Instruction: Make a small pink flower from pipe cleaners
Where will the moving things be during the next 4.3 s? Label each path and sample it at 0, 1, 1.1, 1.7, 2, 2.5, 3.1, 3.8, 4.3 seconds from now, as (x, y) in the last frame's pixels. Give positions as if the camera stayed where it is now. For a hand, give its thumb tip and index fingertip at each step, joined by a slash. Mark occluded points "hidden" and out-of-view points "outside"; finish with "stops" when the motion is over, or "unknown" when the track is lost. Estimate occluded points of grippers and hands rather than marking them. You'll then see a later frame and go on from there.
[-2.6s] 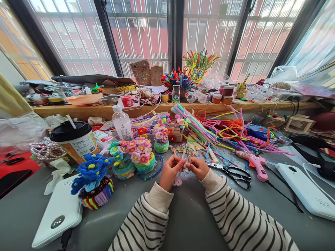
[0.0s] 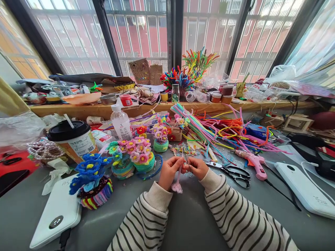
pink pipe cleaner flower with stem: (178, 180) (174, 185) (174, 185) (174, 185) (180, 181) (180, 181) (180, 181) (182, 180) (178, 179)
small metal thread snips: (186, 160) (199, 163) (199, 163) (198, 162) (191, 160) (189, 159) (188, 160) (191, 158) (188, 160)
left hand: (184, 159)/(186, 162) (186, 163)/(186, 170) (186, 163)/(186, 170) (185, 162)/(186, 169) (184, 160)/(186, 164) (185, 159)/(186, 164) (184, 159)/(186, 163) (185, 160)/(185, 161) (184, 159)/(182, 160)
right hand: (184, 165)/(191, 169) (203, 170)/(205, 173) (203, 170)/(205, 172) (201, 170)/(204, 172) (194, 166)/(194, 172) (188, 166)/(188, 171) (186, 168)/(188, 171) (189, 163)/(194, 169) (187, 168)/(189, 171)

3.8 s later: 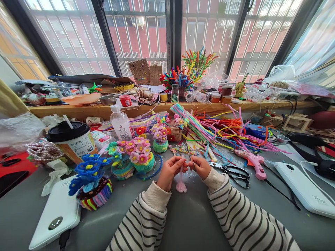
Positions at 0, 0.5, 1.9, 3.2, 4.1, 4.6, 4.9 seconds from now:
pink pipe cleaner flower with stem: (181, 180) (178, 179) (178, 182) (184, 177) (179, 165) (180, 167) (180, 167)
small metal thread snips: (190, 158) (187, 160) (187, 159) (193, 156) (187, 160) (184, 163) (184, 163)
right hand: (189, 163)/(193, 169) (186, 168)/(189, 172) (184, 165)/(193, 169) (193, 161)/(199, 164) (188, 165)/(185, 172) (184, 171)/(185, 175) (181, 172)/(188, 175)

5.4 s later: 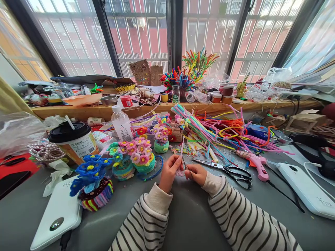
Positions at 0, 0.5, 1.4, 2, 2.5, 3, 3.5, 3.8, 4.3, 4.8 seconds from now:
small metal thread snips: (185, 165) (185, 164) (186, 163) (185, 163) (185, 163) (186, 163) (190, 156) (186, 162) stops
right hand: (184, 172)/(189, 177) (186, 170)/(186, 178) (183, 172)/(191, 175) (186, 169)/(187, 176) (182, 170)/(191, 174) (182, 168)/(191, 173) (188, 161)/(191, 170) (186, 168)/(185, 176) (182, 169)/(191, 173) (185, 167)/(187, 175)

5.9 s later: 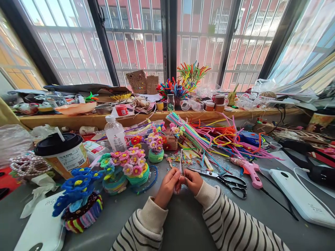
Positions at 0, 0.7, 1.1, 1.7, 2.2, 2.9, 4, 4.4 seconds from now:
pink pipe cleaner flower with stem: (181, 172) (178, 177) (178, 180) (179, 178) (178, 179) (179, 181) (180, 180) (178, 179)
right hand: (180, 177)/(183, 183) (182, 177)/(184, 184) (181, 174)/(188, 180) (180, 180)/(181, 185) (178, 179)/(188, 183) (181, 177)/(183, 185) (182, 174)/(186, 183) (185, 173)/(184, 182)

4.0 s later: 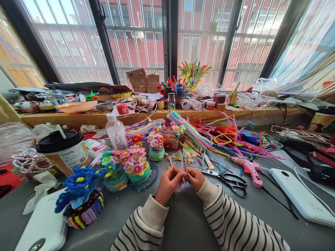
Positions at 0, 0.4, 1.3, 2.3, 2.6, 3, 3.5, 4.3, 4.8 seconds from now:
left hand: (184, 172)/(181, 177) (180, 169)/(182, 176) (180, 171)/(182, 181) (181, 168)/(180, 174) (179, 168)/(180, 176) (177, 167)/(179, 174) (179, 168)/(178, 170) (179, 168)/(180, 174) (180, 169)/(180, 176)
right hand: (183, 172)/(186, 181) (186, 171)/(184, 180) (186, 173)/(188, 180) (184, 178)/(182, 185) stops

